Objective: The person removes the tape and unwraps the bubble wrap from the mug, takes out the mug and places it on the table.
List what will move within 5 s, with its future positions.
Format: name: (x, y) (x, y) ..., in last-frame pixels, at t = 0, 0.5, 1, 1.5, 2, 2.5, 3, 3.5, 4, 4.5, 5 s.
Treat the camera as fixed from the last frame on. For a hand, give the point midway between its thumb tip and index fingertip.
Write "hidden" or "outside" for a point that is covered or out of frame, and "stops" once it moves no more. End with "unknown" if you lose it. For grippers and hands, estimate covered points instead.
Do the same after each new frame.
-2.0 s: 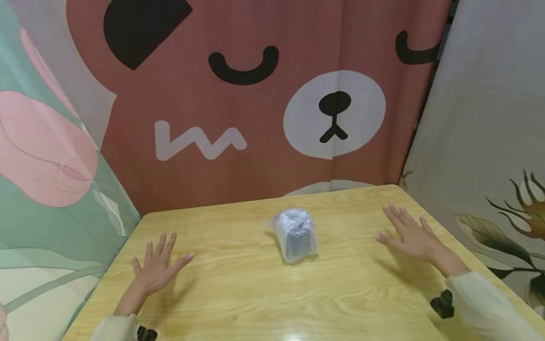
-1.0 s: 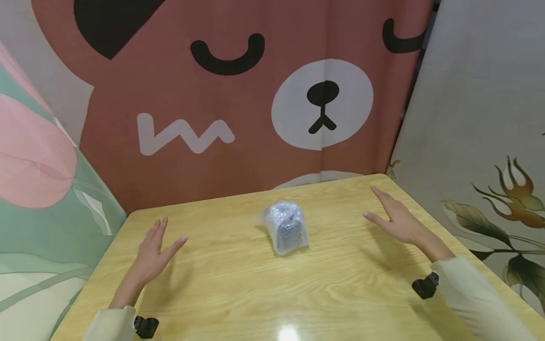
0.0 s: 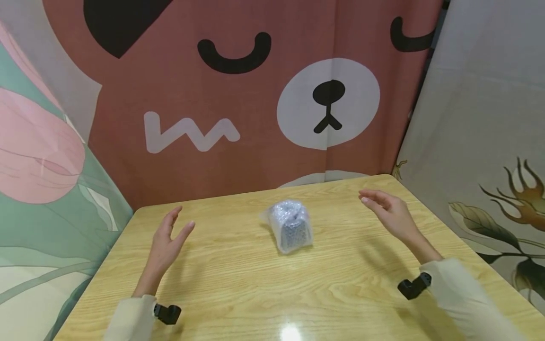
left hand: (188, 215) (194, 210) (205, 207) (222, 203) (238, 206) (250, 208) (261, 211) (271, 212) (278, 214) (281, 214) (283, 215)
right hand: (365, 195) (358, 196) (350, 197) (339, 197) (326, 203) (316, 207) (310, 209) (306, 209) (301, 214) stops

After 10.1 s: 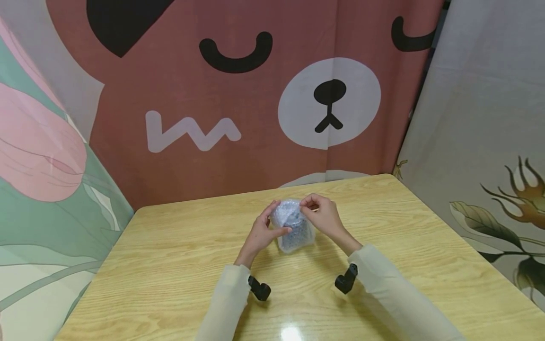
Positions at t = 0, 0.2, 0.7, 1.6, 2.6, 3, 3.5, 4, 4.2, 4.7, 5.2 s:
left hand: (288, 214) (288, 214) (287, 214) (288, 214) (287, 214) (287, 214) (284, 209) (282, 210) (281, 209) (279, 211) (268, 211)
right hand: (303, 208) (301, 207) (303, 204) (309, 202) (317, 207) (313, 207) (308, 206) (300, 212) stops

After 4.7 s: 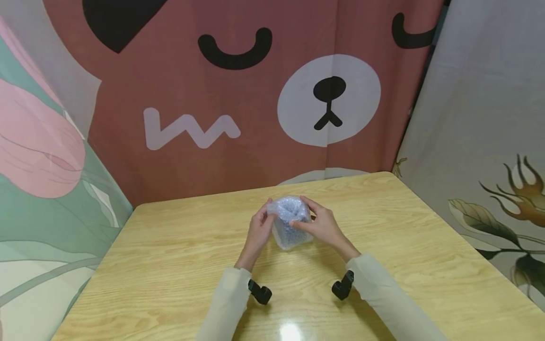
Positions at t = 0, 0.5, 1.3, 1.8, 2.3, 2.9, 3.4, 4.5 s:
left hand: (279, 208) (267, 209) (257, 215) (251, 219) (245, 227) (242, 236) (241, 242) (238, 246)

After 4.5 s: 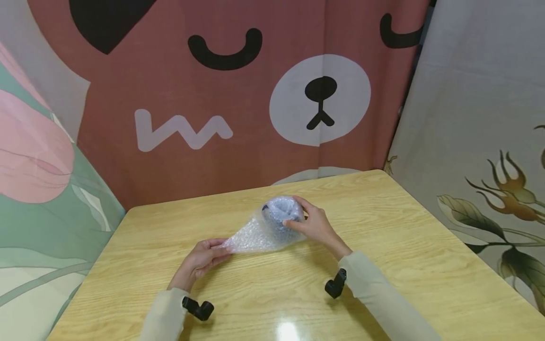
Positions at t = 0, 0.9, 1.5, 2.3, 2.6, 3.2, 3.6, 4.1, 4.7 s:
left hand: (232, 246) (224, 233) (231, 216) (268, 212) (273, 214) (277, 215) stops

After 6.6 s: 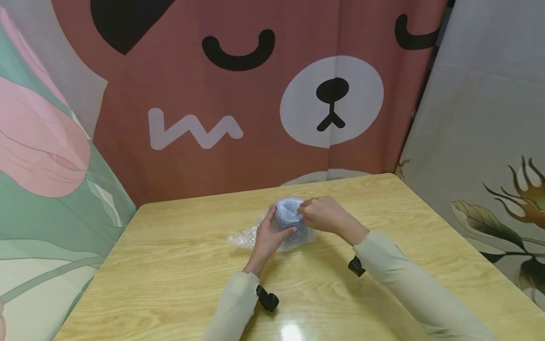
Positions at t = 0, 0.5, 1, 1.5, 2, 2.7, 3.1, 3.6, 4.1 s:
left hand: (287, 216) (287, 216) (287, 216) (286, 215) (280, 204) (284, 205) stops

